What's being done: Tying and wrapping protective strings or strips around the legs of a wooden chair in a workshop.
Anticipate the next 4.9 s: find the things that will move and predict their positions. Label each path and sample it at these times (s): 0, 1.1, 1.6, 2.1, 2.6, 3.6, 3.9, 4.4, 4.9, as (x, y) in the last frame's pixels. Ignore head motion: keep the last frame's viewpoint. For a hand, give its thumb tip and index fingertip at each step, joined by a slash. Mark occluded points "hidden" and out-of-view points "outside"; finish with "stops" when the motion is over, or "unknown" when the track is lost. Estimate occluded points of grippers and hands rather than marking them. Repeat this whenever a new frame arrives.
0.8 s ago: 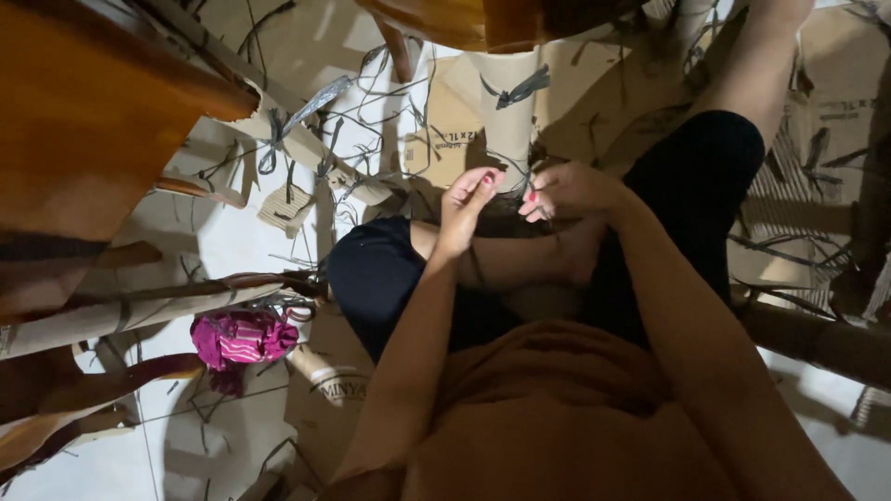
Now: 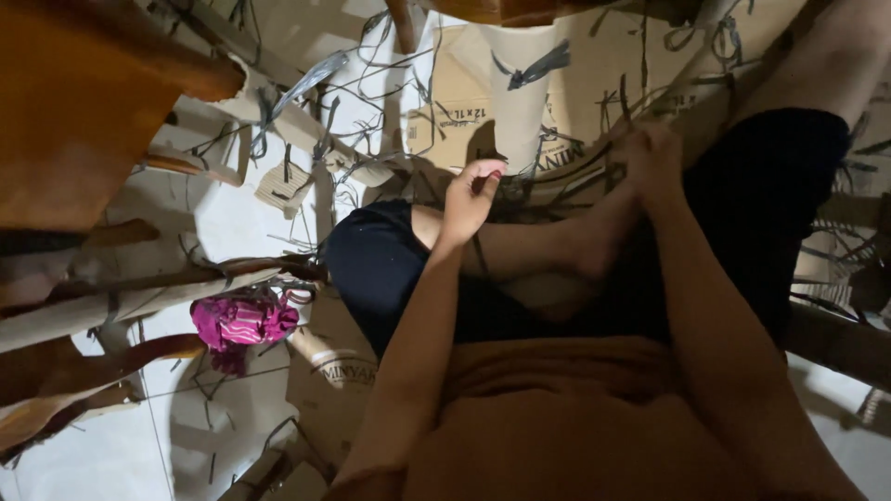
thin black tying string: (560, 175) (545, 174) (564, 175) (529, 170) (534, 168) (526, 77) (542, 129) (541, 136) (529, 141)
left hand: (498, 174)/(505, 165) (498, 186)/(507, 176) (559, 205)/(547, 161) (460, 156)/(471, 151) (458, 143)/(473, 140) (478, 84)/(492, 76) (463, 131)/(478, 131) (529, 138)/(532, 132) (521, 153)/(529, 161)
right hand: (638, 133)/(628, 141) (591, 152)/(599, 136) (584, 141)/(579, 128) (576, 171)/(582, 158) (659, 67)/(654, 67) (555, 70)/(557, 73) (563, 102)/(568, 120) (539, 155)/(545, 162) (520, 157)/(523, 154)

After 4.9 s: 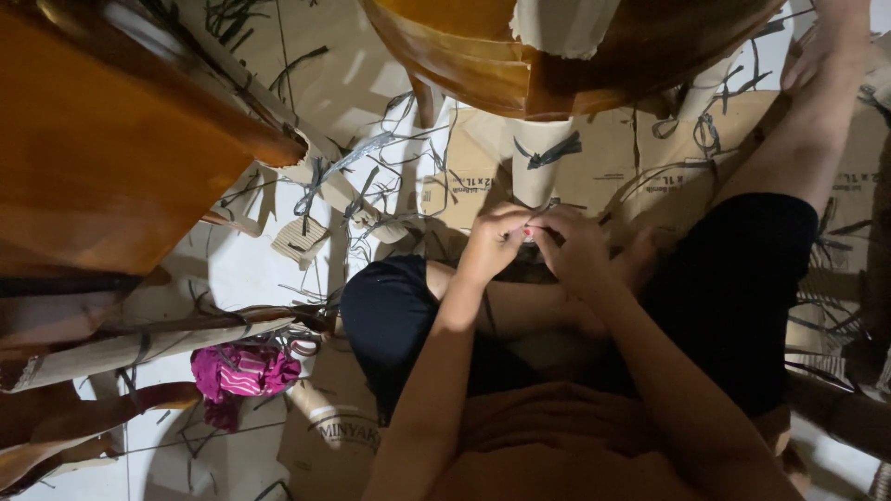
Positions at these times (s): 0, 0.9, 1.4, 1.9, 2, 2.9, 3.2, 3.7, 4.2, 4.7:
thin black tying string: (537, 212) (534, 207) (533, 210) (528, 221) (528, 223) (516, 214) (518, 212) (530, 201) stops
left hand: (530, 221)/(538, 229) (525, 204)/(513, 214) (524, 207)/(513, 204) (519, 211)/(510, 209) (521, 213)/(511, 207) (491, 207)/(489, 203) (498, 203)/(494, 200) (487, 191)/(477, 197) (462, 199)/(466, 185) (495, 198)/(509, 193)
right hand: (529, 225)/(532, 222) (552, 208)/(545, 219) (546, 212)/(531, 223) (542, 224)/(530, 218) (541, 223)/(529, 216) (517, 230)/(523, 230) (516, 227)/(515, 226) (555, 237)/(562, 212) (570, 194)/(572, 187) (544, 206)/(546, 210)

